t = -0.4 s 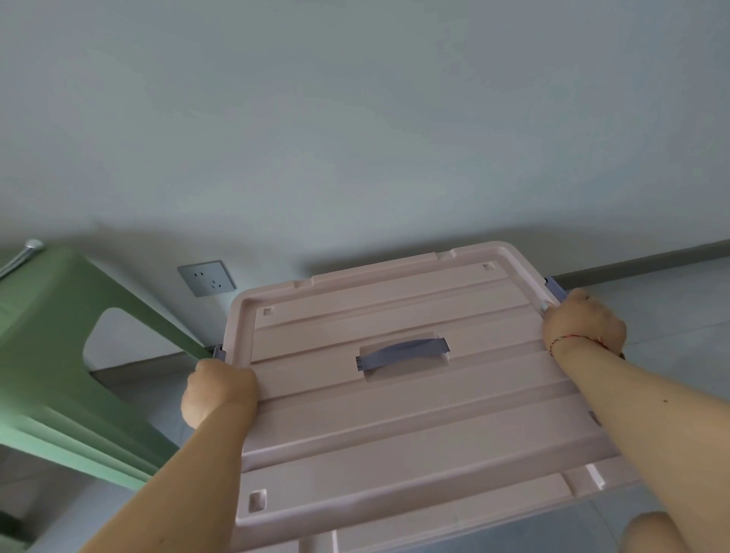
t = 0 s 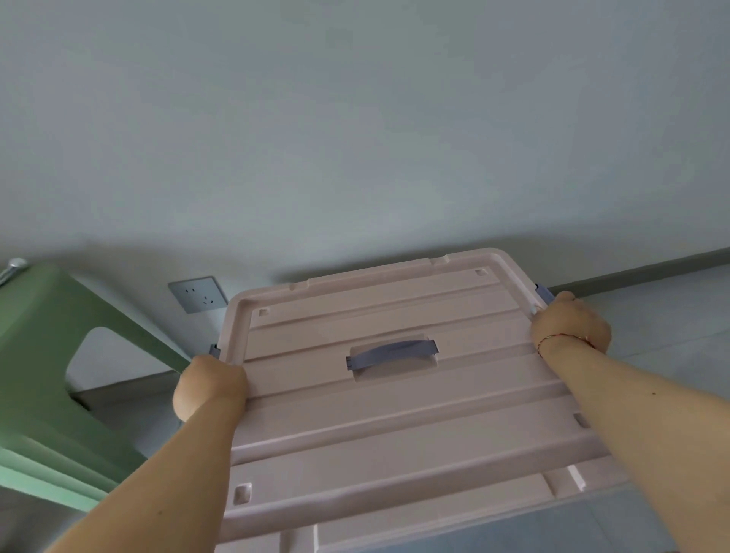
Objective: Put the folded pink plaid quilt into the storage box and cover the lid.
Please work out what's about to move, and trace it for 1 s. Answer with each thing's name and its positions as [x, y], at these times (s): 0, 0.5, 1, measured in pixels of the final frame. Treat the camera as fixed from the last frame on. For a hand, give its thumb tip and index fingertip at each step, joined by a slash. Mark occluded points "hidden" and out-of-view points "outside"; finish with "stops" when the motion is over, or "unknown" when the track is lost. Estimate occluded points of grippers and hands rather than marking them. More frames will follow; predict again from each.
left hand: [224, 376]/[219, 381] [224, 365]/[208, 367] [237, 359]/[206, 345]

